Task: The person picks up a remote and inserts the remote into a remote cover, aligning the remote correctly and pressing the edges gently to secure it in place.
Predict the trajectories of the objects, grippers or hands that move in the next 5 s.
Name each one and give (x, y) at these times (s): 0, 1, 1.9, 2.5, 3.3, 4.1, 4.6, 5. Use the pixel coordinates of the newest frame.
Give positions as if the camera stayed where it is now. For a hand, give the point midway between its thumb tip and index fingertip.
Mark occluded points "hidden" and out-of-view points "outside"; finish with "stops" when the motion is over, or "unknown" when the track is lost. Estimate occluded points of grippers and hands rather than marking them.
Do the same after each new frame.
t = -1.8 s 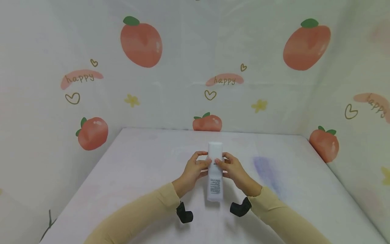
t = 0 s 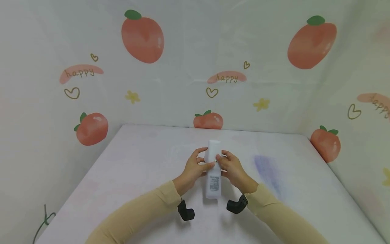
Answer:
left hand: (209, 157) (206, 161) (210, 157) (213, 158) (213, 157) (206, 158) (206, 161) (206, 164)

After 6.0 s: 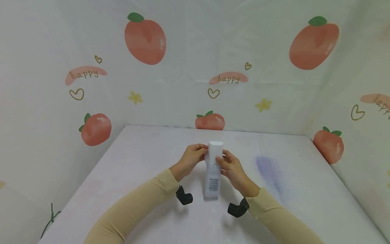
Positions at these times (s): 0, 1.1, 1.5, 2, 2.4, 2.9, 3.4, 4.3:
white remote control: (214, 169) (213, 174) (209, 174) (212, 178) (211, 182) (211, 180) (213, 175) (213, 176)
clear remote cover: (213, 171) (212, 176) (209, 174) (211, 179) (210, 183) (210, 181) (213, 176) (213, 177)
left hand: (207, 150) (203, 153) (201, 143) (203, 150) (202, 149) (201, 150) (203, 147) (207, 149)
right hand: (215, 155) (213, 159) (209, 157) (215, 158) (211, 165) (210, 162) (212, 156) (215, 157)

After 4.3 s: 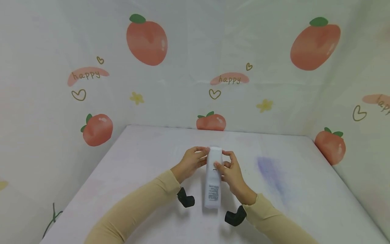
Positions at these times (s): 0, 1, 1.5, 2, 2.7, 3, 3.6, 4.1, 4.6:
left hand: (208, 150) (211, 154) (211, 157) (210, 156) (209, 157) (210, 158) (211, 158) (209, 150) (209, 151)

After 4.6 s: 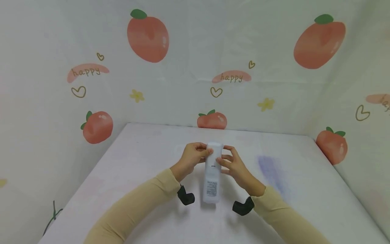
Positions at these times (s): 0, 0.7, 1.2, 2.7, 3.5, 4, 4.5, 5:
white remote control: (213, 172) (214, 177) (215, 177) (215, 165) (217, 160) (214, 159) (214, 166) (214, 175)
clear remote cover: (213, 172) (214, 177) (215, 177) (215, 165) (217, 160) (214, 159) (214, 166) (214, 175)
left hand: (210, 150) (207, 149) (207, 147) (210, 158) (208, 159) (205, 154) (207, 161) (208, 170)
right hand: (217, 154) (213, 161) (214, 160) (218, 156) (218, 159) (219, 156) (218, 164) (219, 173)

